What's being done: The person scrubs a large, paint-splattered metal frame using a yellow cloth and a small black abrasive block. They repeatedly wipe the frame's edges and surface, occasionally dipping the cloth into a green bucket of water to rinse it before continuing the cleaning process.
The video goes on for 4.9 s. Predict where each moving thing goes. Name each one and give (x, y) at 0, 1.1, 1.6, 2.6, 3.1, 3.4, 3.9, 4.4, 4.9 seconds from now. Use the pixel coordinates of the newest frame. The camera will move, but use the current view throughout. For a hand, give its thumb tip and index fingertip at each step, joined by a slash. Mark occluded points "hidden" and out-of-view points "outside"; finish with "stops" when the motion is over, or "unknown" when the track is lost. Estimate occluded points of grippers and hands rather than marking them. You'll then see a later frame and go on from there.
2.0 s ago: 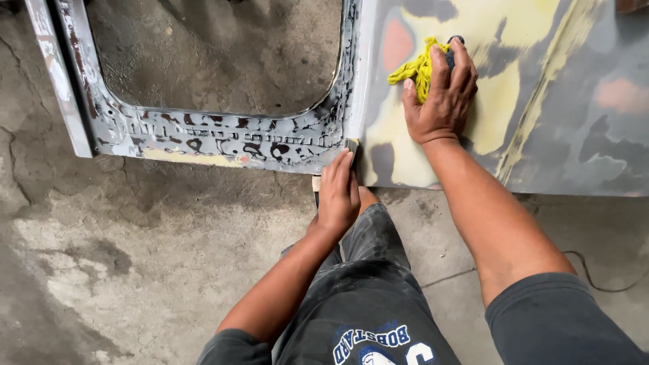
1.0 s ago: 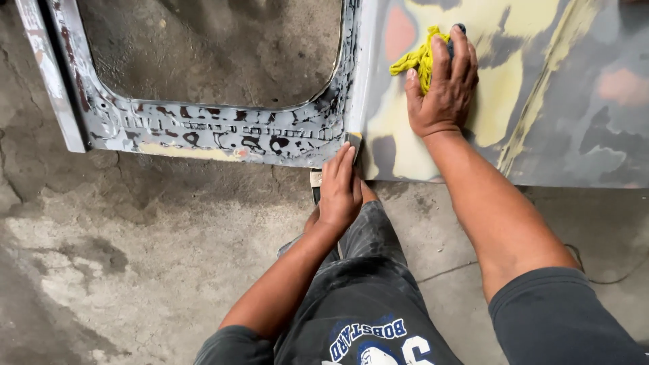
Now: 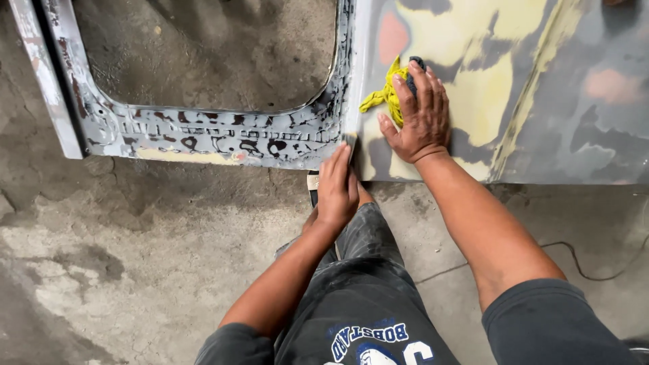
small black abrasive block: (349, 146) (349, 158) (348, 160) (347, 155) (346, 157) (349, 102) (353, 103) (359, 104) (357, 96)
left hand: (351, 171)/(348, 147) (350, 184)/(348, 158) (350, 187)/(346, 161) (350, 180)/(346, 153) (347, 183)/(345, 156) (353, 131)/(348, 100) (358, 131)/(348, 100) (387, 138)/(362, 107) (384, 122)/(357, 92)

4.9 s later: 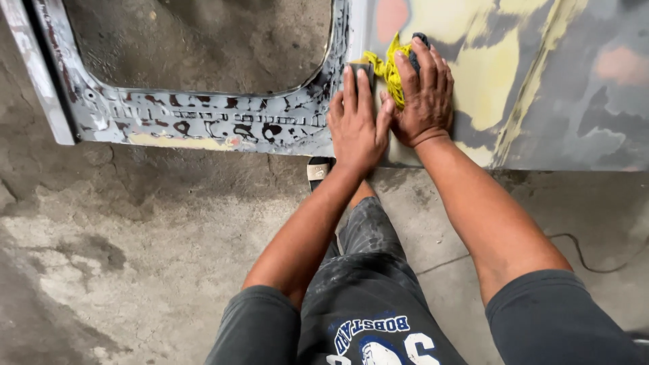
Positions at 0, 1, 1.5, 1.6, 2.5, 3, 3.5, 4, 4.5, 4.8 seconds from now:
yellow and dark gray cloth: (399, 67) (400, 70) (406, 53) outside outside outside outside outside outside outside
small black abrasive block: (360, 76) (363, 88) (373, 77) outside outside outside outside outside outside outside
left hand: (388, 104)/(360, 73) (392, 130)/(364, 93) (400, 112)/(372, 73) (412, 36)/outside (423, 22)/outside outside outside outside outside outside
right hand: (384, 91)/(400, 54) (387, 94)/(401, 56) (400, 83)/(403, 45) (419, 27)/outside outside outside outside outside outside outside

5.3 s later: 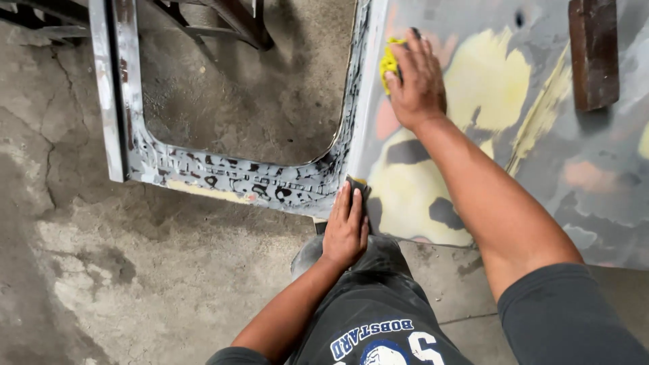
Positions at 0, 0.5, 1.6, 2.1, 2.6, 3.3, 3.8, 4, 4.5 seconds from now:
yellow and dark gray cloth: (396, 63) (341, 191) (441, 261) (473, 182) (456, 165) (492, 153) (449, 147) (518, 121) (442, 150)
small black abrasive block: (357, 190) (343, 225) (397, 241) (416, 191) (396, 182) (397, 162) (389, 161) (388, 156) (372, 127)
left hand: (364, 219)/(355, 190) (340, 249)/(345, 227) (392, 249)/(398, 226) (411, 200)/(416, 177) (392, 188)/(393, 171) (393, 167)/(396, 152) (380, 164)/(383, 149) (381, 158)/(383, 144) (368, 134)/(366, 115)
right hand: (395, 69)/(402, 39) (340, 203)/(336, 189) (430, 257)/(453, 246) (503, 168)/(514, 167) (465, 178)/(462, 158) (535, 138)/(571, 111) (431, 189)/(429, 157) (501, 135)/(522, 101) (424, 183)/(416, 150)

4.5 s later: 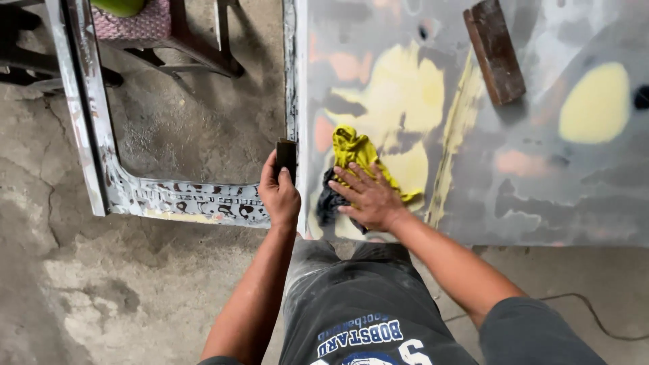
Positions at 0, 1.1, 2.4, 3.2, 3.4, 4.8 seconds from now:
yellow and dark gray cloth: (356, 174) (399, 93) hidden (426, 141) (425, 143) (425, 166)
small black abrasive block: (286, 160) hidden hidden (353, 75) (337, 162) hidden
left hand: (283, 167)/(279, 150) (349, 74)/(329, 50) (353, 102)/(332, 69) (370, 120)/(354, 85) (355, 196)/(343, 161) (356, 140)/(343, 106)
right hand: (342, 207)/(333, 177) (384, 92)/(406, 65) unknown

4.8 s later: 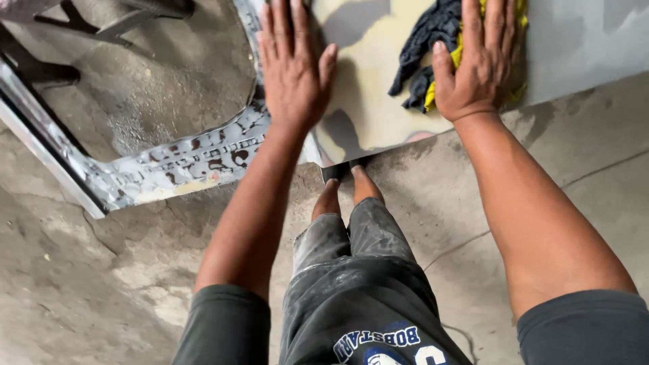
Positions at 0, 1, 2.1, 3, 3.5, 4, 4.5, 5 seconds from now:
yellow and dark gray cloth: (451, 51) outside outside outside (305, 139) (222, 278) (148, 315) (84, 323)
small black abrasive block: hidden (256, 15) outside (309, 146) (293, 226) (227, 279) (171, 306) (111, 318)
left hand: (337, 52)/(298, 5) (309, 53)/(259, 17) (293, 7)/outside (331, 171)/(305, 144) (299, 236)/(281, 219) (229, 283)/(212, 272) (172, 310)/(161, 302) (106, 320)/(96, 314)
right hand: (437, 44)/outside outside outside outside (297, 186)/(283, 167) (207, 284)/(198, 271) (127, 324)/(126, 313) (73, 333)/(66, 326)

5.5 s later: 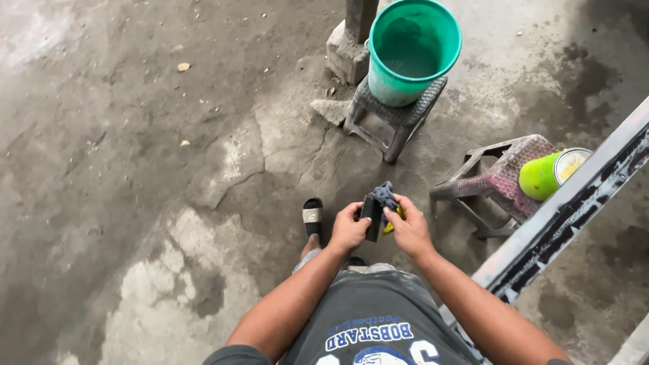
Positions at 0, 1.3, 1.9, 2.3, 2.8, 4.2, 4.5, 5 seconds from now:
yellow and dark gray cloth: (387, 205) (406, 43) (428, 70) (417, 73) (461, 15) (445, 20) (433, 32) (430, 52)
small black abrasive block: (371, 218) (380, 77) (396, 70) (393, 64) hidden hidden hidden hidden
left hand: (369, 218)/(371, 205) (379, 77)/(382, 70) (394, 69)/(395, 64) (393, 61)/(397, 57) (425, 46)/(429, 42) (424, 44)/(429, 42) (421, 39)/(420, 44) (400, 56)/(401, 57)
right hand: (386, 211)/(386, 198) (425, 69)/(429, 65) (404, 88)/(407, 81) (416, 88)/(413, 88) (485, 9)/(481, 7) (462, 21)/(459, 23) (433, 38)/(429, 44) (425, 63)/(436, 68)

